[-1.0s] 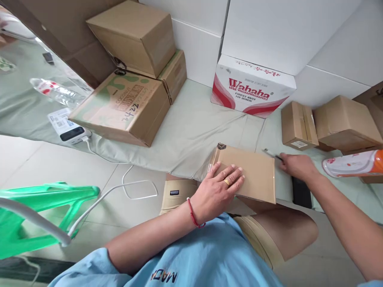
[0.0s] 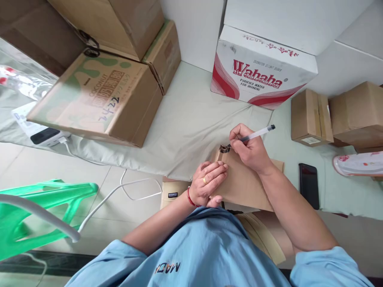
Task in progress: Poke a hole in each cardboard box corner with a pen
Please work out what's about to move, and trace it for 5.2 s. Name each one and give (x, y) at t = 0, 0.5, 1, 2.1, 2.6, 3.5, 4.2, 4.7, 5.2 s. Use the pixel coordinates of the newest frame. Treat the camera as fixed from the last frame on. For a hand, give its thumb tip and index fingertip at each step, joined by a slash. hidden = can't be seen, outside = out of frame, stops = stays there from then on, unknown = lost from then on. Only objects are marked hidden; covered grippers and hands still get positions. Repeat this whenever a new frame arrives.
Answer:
pen with black cap: (254, 135) (249, 141) (247, 143) (252, 139) (253, 139) (247, 142) (247, 140) (259, 135) hidden
left hand: (222, 202)/(230, 174) (221, 203)/(230, 175) (221, 203)/(230, 175) (222, 204)/(230, 175) (222, 204)/(230, 175) (222, 204)/(229, 175) (222, 203)/(230, 175) (222, 203)/(230, 174) (218, 209)/(209, 178)
right hand: (231, 141)/(234, 144) (229, 149)/(232, 151) (226, 148)/(229, 151) (234, 143)/(238, 148) (233, 143)/(236, 147) (224, 145)/(228, 149) (222, 144)/(229, 151) (235, 133)/(238, 141) (289, 172)/(282, 164)

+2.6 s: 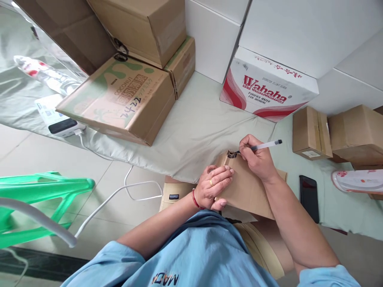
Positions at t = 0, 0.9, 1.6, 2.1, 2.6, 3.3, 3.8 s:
small taped cardboard box: (247, 187) (248, 186) (247, 185) (248, 186) (254, 187) (260, 181) (261, 180)
black smartphone: (309, 197) (309, 197) (309, 197) (309, 197) (309, 197) (309, 195) (329, 211)
left hand: (227, 206)/(236, 178) (227, 206)/(235, 179) (227, 205)/(236, 179) (227, 205)/(236, 178) (222, 212)/(216, 180) (228, 197)/(227, 186) (220, 184)/(223, 169)
right hand: (241, 148)/(243, 153) (232, 149)/(236, 154) (231, 149)/(237, 156) (245, 139)/(246, 147) (289, 182)/(283, 175) (296, 197)/(314, 203) (318, 213)/(326, 209)

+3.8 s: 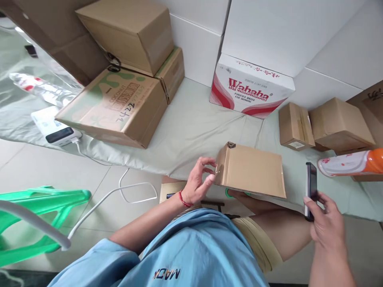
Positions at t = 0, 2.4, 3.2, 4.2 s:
small taped cardboard box: (251, 170) (251, 170) (246, 166) (311, 117)
left hand: (212, 176)/(215, 163) (199, 188)/(203, 192) (205, 197)/(211, 199) (199, 177)/(202, 180)
right hand: (305, 196)/(313, 193) (295, 186)/(311, 190) (260, 194)/(251, 152) (304, 102)/(338, 100)

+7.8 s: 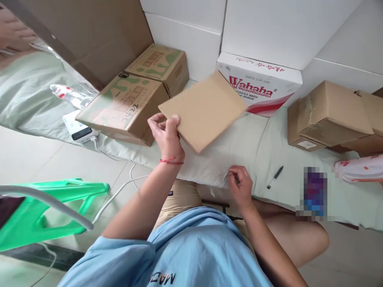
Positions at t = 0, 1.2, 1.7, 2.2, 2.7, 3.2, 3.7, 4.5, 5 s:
plain brown cardboard box: (202, 111) (233, 179) (248, 173) (258, 164) (243, 162) (245, 166) (246, 168) (249, 183) (249, 182)
pen with black cap: (275, 177) (275, 177) (275, 177) (275, 177) (275, 177) (275, 177) (275, 177) (290, 167) (355, 141)
left hand: (178, 120)/(167, 122) (185, 148)/(200, 150) (202, 169)/(203, 154) (202, 168)/(208, 158) (205, 171)/(197, 159) (203, 171)/(206, 166) (216, 176)/(223, 174) (241, 201)/(220, 150) (240, 197)/(222, 150)
right hand: (234, 173)/(230, 172) (251, 224)/(268, 198) (293, 213)/(279, 182) (274, 202)/(290, 182) (274, 215)/(278, 185) (279, 198)/(269, 196) (241, 197)/(241, 202) (288, 164)/(290, 163) (363, 122)/(324, 144)

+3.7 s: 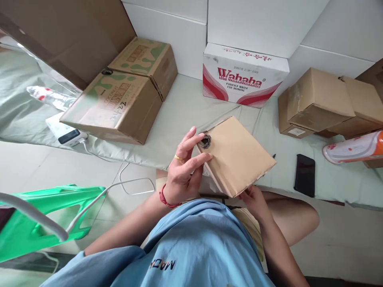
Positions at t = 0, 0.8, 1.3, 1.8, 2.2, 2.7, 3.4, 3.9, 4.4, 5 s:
plain brown cardboard box: (238, 156) (240, 168) (240, 168) (237, 169) (237, 171) (235, 171) (235, 171) (234, 170) (241, 165) (242, 105)
pen with black cap: (274, 156) (280, 153) (327, 117) (229, 124) (202, 129) (210, 122) (187, 121) (211, 118) (274, 162) (268, 119)
left hand: (208, 165)/(215, 162) (233, 186)/(211, 140) (233, 182)/(213, 141) (234, 182)/(213, 140) (234, 182)/(213, 140) (234, 183)/(213, 141) (233, 182)/(212, 140) (232, 189)/(205, 140) (218, 178)/(218, 150) (240, 110)/(228, 93)
right hand: (236, 185)/(237, 190) (279, 151)/(281, 150) (332, 98)/(302, 124) (230, 136)/(233, 146) (223, 143)/(228, 154) (230, 135)/(232, 147) (221, 135)/(224, 140) (235, 126)/(237, 132) (271, 157)/(271, 158) (262, 116)/(273, 116)

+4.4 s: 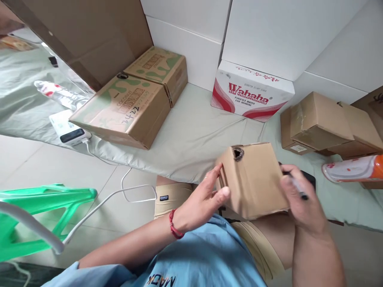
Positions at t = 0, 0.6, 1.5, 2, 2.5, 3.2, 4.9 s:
plain brown cardboard box: (253, 180) (251, 120) (250, 121) (256, 132) (253, 126) (254, 112) (248, 115)
pen with black cap: (294, 183) (280, 140) (272, 161) stops
black smartphone: (310, 181) (310, 181) (310, 181) (310, 181) (310, 181) (307, 187) (280, 130)
left hand: (232, 193)/(228, 163) (250, 125)/(238, 107) (237, 149)/(232, 138) (246, 145)/(233, 138) (245, 133)/(231, 128) (245, 142)/(253, 123) (252, 144)/(253, 140)
right hand: (283, 175)/(281, 175) (271, 132)/(280, 133) (252, 148)/(253, 141) (267, 152)/(266, 144) (306, 180)/(335, 182) (294, 188)/(310, 197) (246, 146)/(279, 136)

